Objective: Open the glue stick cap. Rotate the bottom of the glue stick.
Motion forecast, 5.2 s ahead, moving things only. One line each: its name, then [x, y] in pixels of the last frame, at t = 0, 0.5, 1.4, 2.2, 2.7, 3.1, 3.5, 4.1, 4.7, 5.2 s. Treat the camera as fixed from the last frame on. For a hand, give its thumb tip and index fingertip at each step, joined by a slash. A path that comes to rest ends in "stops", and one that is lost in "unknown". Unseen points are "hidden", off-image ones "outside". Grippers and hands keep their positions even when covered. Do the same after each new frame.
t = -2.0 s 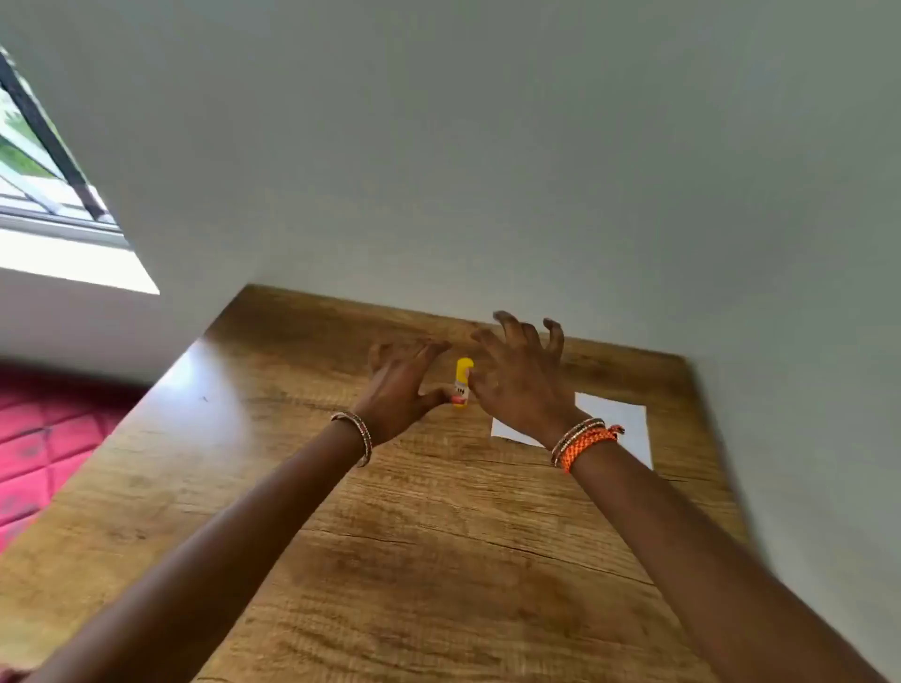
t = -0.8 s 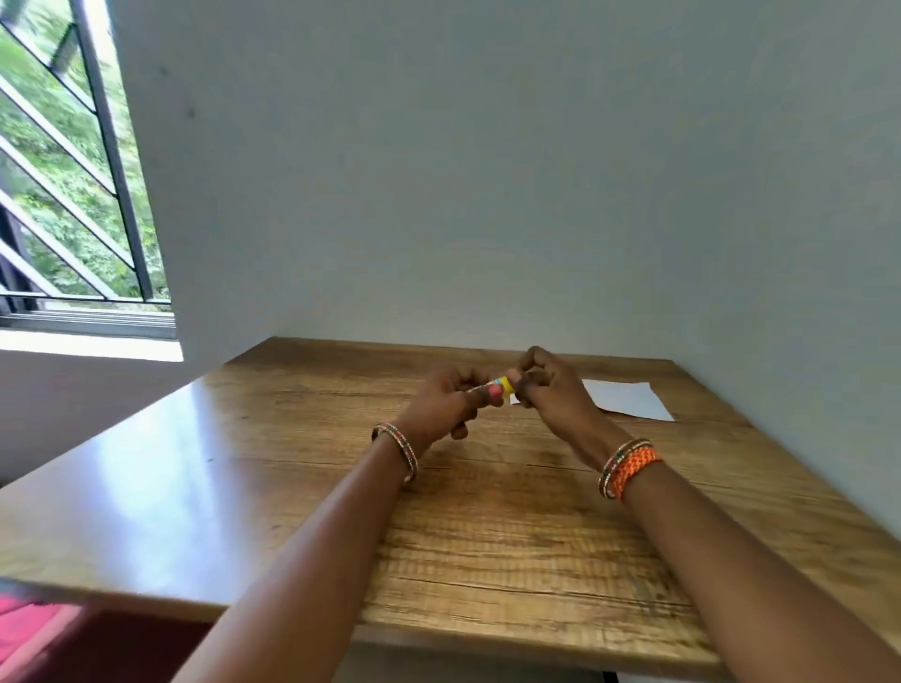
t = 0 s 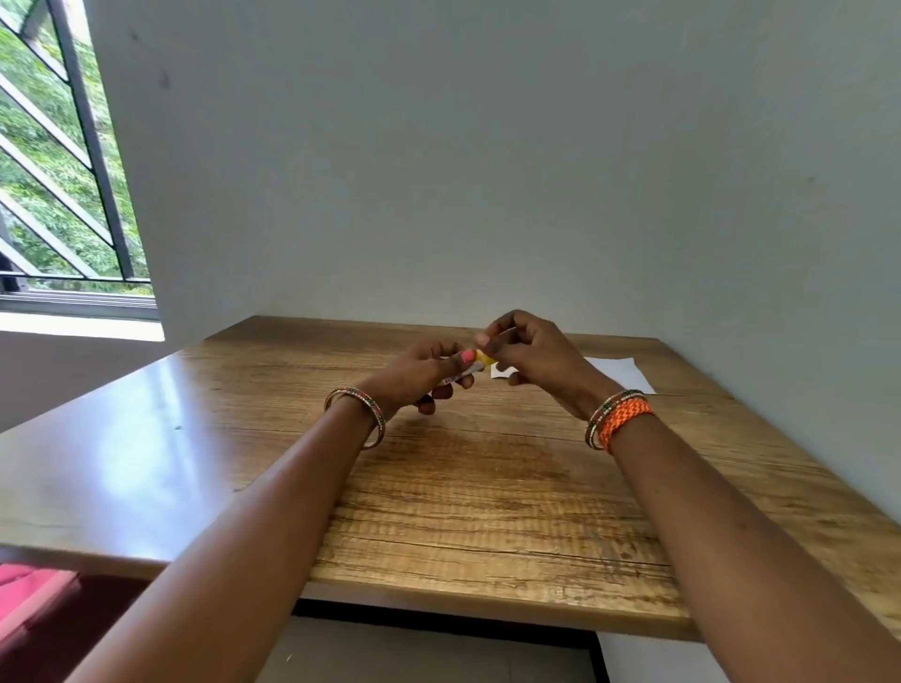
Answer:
white glue stick with yellow base: [462, 372] [458, 372] [418, 337] [438, 302] [439, 296] [440, 291] [445, 296] [439, 292] [450, 304] [444, 303]
yellow glue stick cap: [486, 356] [520, 333] [436, 372] [428, 390] stops
left hand: [476, 349]/[481, 366] [466, 347]/[475, 371] [428, 335]/[416, 322] [442, 300]/[435, 290] [441, 298]/[451, 281] [441, 296]/[450, 278] [446, 297]/[456, 280] [445, 297]/[451, 282] [453, 300]/[471, 309] [448, 301]/[460, 311]
right hand: [477, 337]/[483, 343] [514, 342]/[514, 329] [428, 378]/[428, 355] [444, 329]/[457, 328] [464, 307]/[441, 327] [450, 319]/[458, 319] [471, 308]/[438, 330] [454, 307]/[437, 325] [455, 322]/[474, 317] [458, 308]/[465, 319]

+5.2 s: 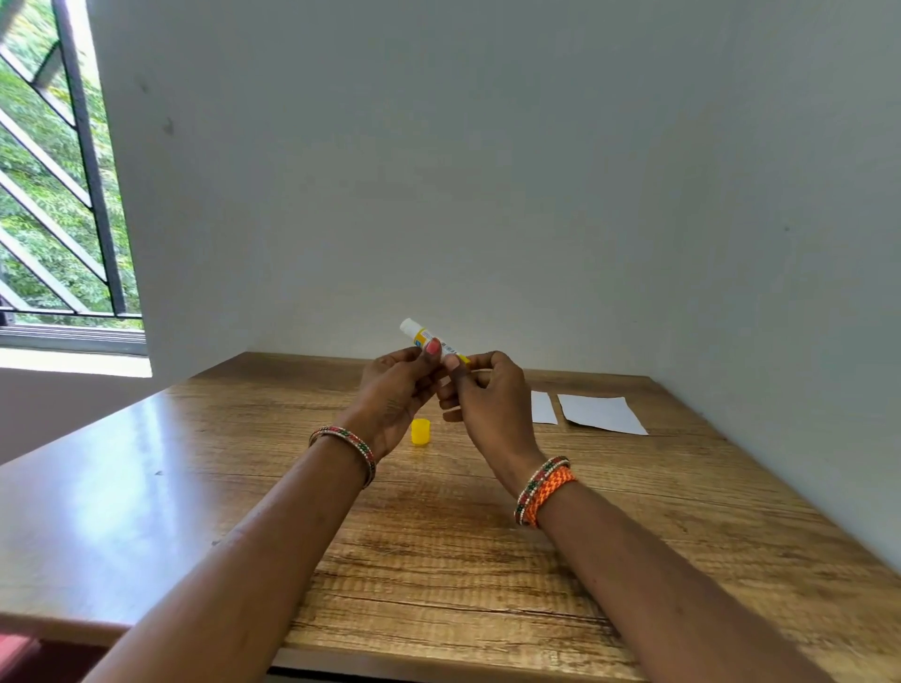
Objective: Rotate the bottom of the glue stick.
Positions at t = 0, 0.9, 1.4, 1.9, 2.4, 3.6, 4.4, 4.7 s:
white glue stick with yellow base: [435, 345] [441, 338] [444, 338] [435, 343] [434, 341] [435, 339] [443, 334] [457, 340]
left hand: [439, 343]/[451, 353] [447, 340]/[454, 348] [450, 344]/[461, 338] [444, 341]/[452, 346] [445, 342]/[451, 345] [447, 343]/[453, 340] [453, 343]/[466, 331] [472, 351]/[481, 350]
right hand: [448, 350]/[456, 361] [454, 346]/[462, 350] [468, 341]/[451, 355] [450, 364]/[461, 358] [448, 352]/[460, 356] [469, 340]/[444, 385] [475, 338]/[463, 392] [470, 335]/[453, 352]

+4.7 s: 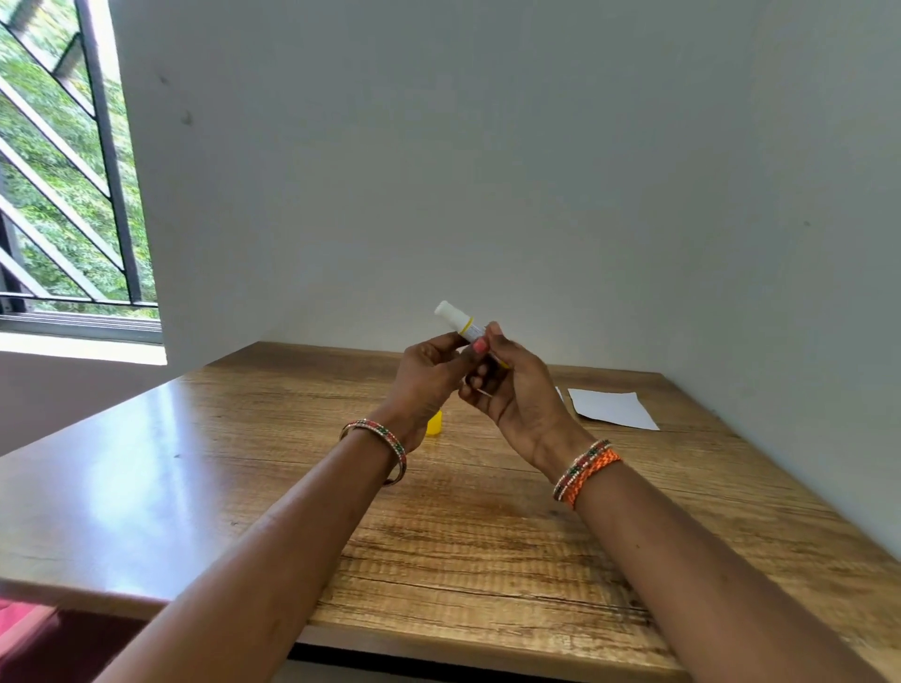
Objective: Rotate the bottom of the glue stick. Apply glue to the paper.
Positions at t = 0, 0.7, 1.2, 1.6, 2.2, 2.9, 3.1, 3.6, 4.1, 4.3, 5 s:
white glue stick with yellow base: [472, 331] [617, 343] [616, 346] [553, 370] [497, 396] [489, 395] [485, 401] [479, 407] [478, 405] [480, 406] [501, 408]
white paper square: [549, 399] [541, 399] [541, 424] [501, 483] stops
left hand: [487, 342]/[495, 342] [534, 373]/[527, 376] [534, 428]/[534, 414] [514, 476]/[503, 465] [461, 465]/[469, 453] [455, 461]/[466, 451] stops
right hand: [485, 326]/[467, 342] [618, 342]/[620, 341] [591, 333]/[605, 342] [529, 361]/[536, 368] [476, 400]/[481, 396] [473, 407]/[477, 394] [464, 409]/[475, 399] [460, 417]/[466, 403] [458, 417]/[466, 403] [460, 418]/[470, 404] [483, 419]/[491, 406]

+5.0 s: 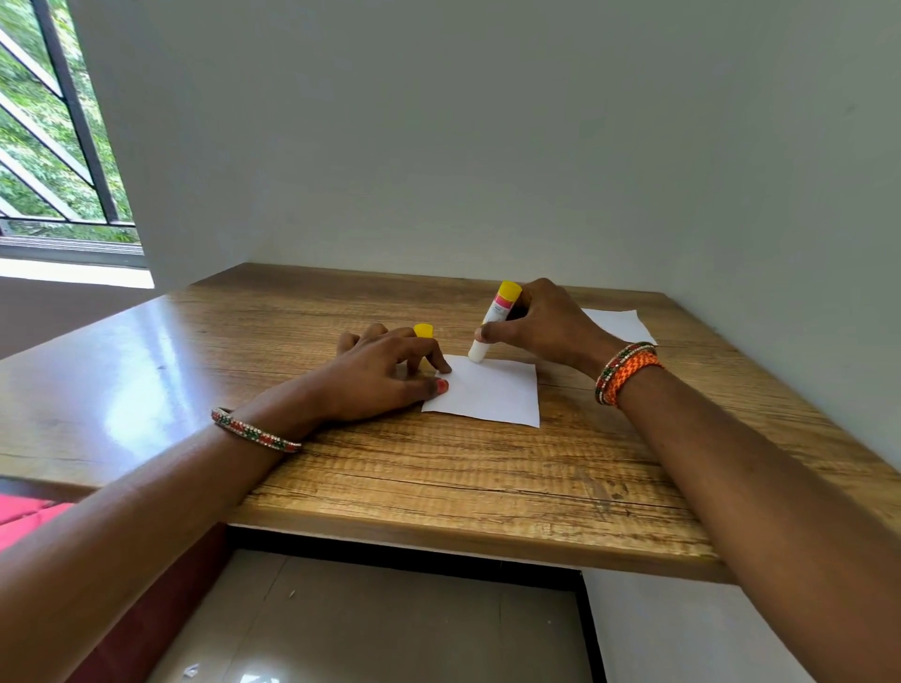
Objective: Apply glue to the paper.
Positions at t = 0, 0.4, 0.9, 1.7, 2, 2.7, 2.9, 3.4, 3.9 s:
white glue stick with yellow base: [494, 321] [515, 322] [532, 324] [521, 297] [519, 301] [498, 319] [495, 320] [498, 323] [516, 327]
white paper square: [484, 390] [484, 390] [484, 390] [484, 400] [497, 396] stops
left hand: [447, 373]/[451, 366] [445, 373]/[451, 366] [445, 372]/[451, 365] [463, 395]/[490, 374] [495, 365]/[472, 386] [492, 409]/[500, 371] [493, 408]/[492, 365] stops
right hand: [474, 332]/[483, 320] [494, 333]/[506, 321] [509, 333]/[523, 324] [500, 305]/[510, 298] [498, 307]/[508, 300] [477, 329]/[487, 316] [474, 330]/[483, 316] [472, 332]/[483, 319] [490, 338]/[506, 329]

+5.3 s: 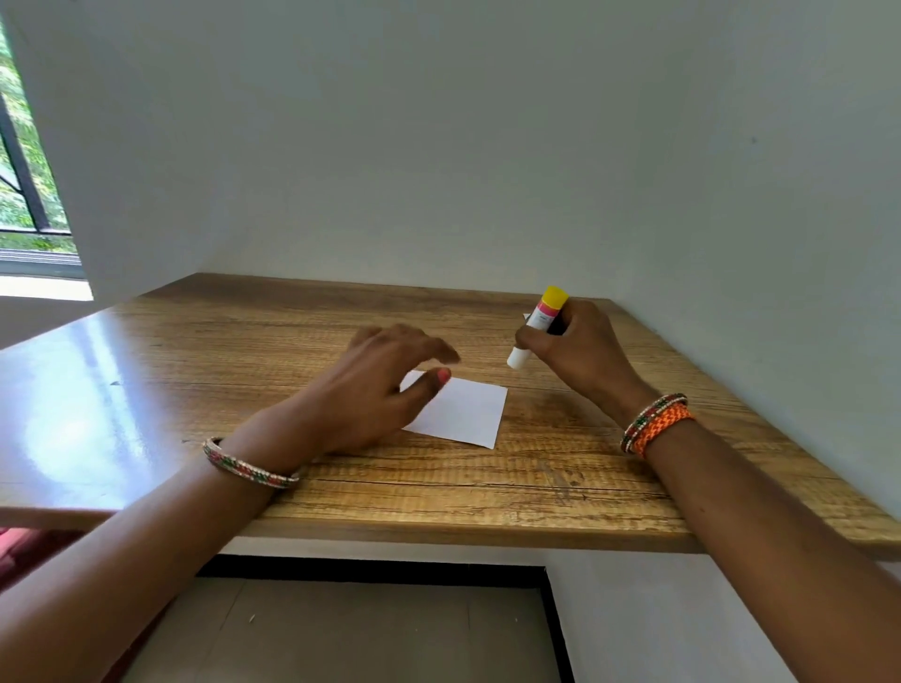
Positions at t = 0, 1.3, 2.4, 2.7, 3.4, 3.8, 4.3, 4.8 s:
white glue stick with yellow base: [538, 327] [496, 338] [534, 344] [547, 325] [543, 328] [518, 330] [513, 331] [520, 340]
white paper square: [453, 408] [470, 400] [470, 400] [494, 406] [495, 393] [484, 391] stops
left hand: [451, 367]/[466, 349] [462, 396]/[470, 384] [463, 390]/[471, 385] [510, 371]/[464, 382] [498, 398]/[483, 377] [498, 396]/[487, 364] stops
right hand: [514, 330]/[520, 326] [471, 343]/[485, 331] [511, 335]/[520, 350] [526, 317]/[525, 334] [514, 325]/[525, 324] [494, 334]/[508, 330] [490, 332]/[501, 331] [487, 339]/[503, 337]

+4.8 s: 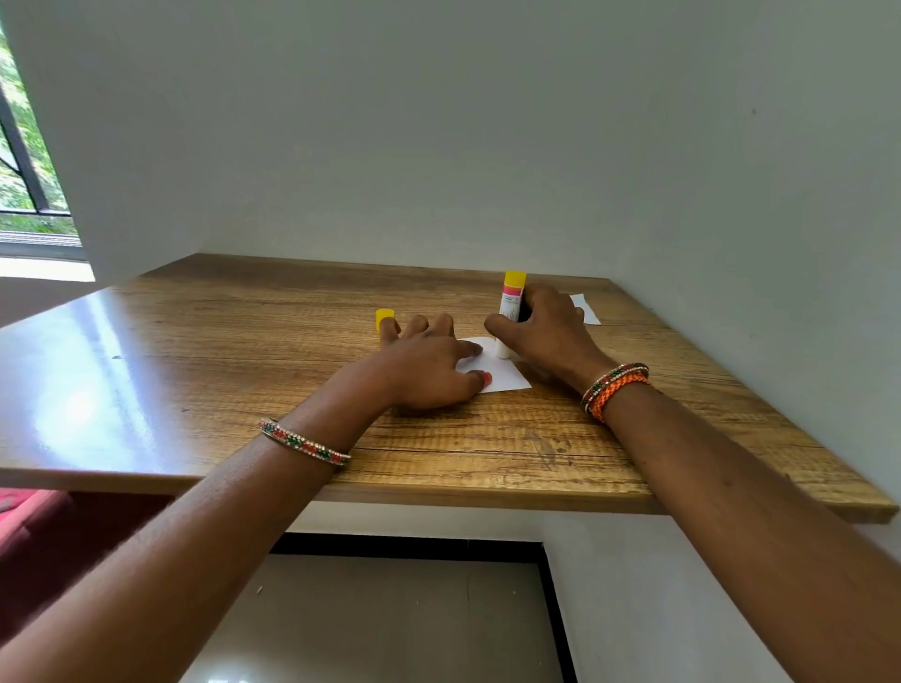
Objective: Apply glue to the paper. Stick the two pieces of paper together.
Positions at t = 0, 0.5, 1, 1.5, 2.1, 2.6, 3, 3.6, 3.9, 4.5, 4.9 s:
white glue stick with yellow base: [510, 313] [545, 347] [621, 298] [506, 244] [433, 260] [456, 270] stops
white paper square: [583, 308] [583, 308] [583, 308] [583, 308] [583, 308] [583, 308] [547, 279] [533, 199] [502, 238] [460, 260] [470, 283]
left hand: [489, 370]/[482, 340] [488, 369]/[480, 341] [486, 364]/[473, 342] [426, 270]/[452, 271] [405, 264]/[411, 268] [459, 271]/[475, 280] [474, 278]/[490, 291] [468, 235]/[435, 206] [441, 282]/[436, 244] [432, 292]/[409, 244] [407, 311]/[409, 312]
right hand: [481, 314]/[497, 313] [492, 328]/[508, 330] [565, 279]/[563, 285] [508, 261]/[532, 234] [435, 300]/[449, 281] [595, 287]/[600, 297] [562, 294]/[575, 299] [543, 231]/[543, 230] [522, 235]/[523, 235] [482, 272]/[496, 237] [490, 307]/[482, 298]

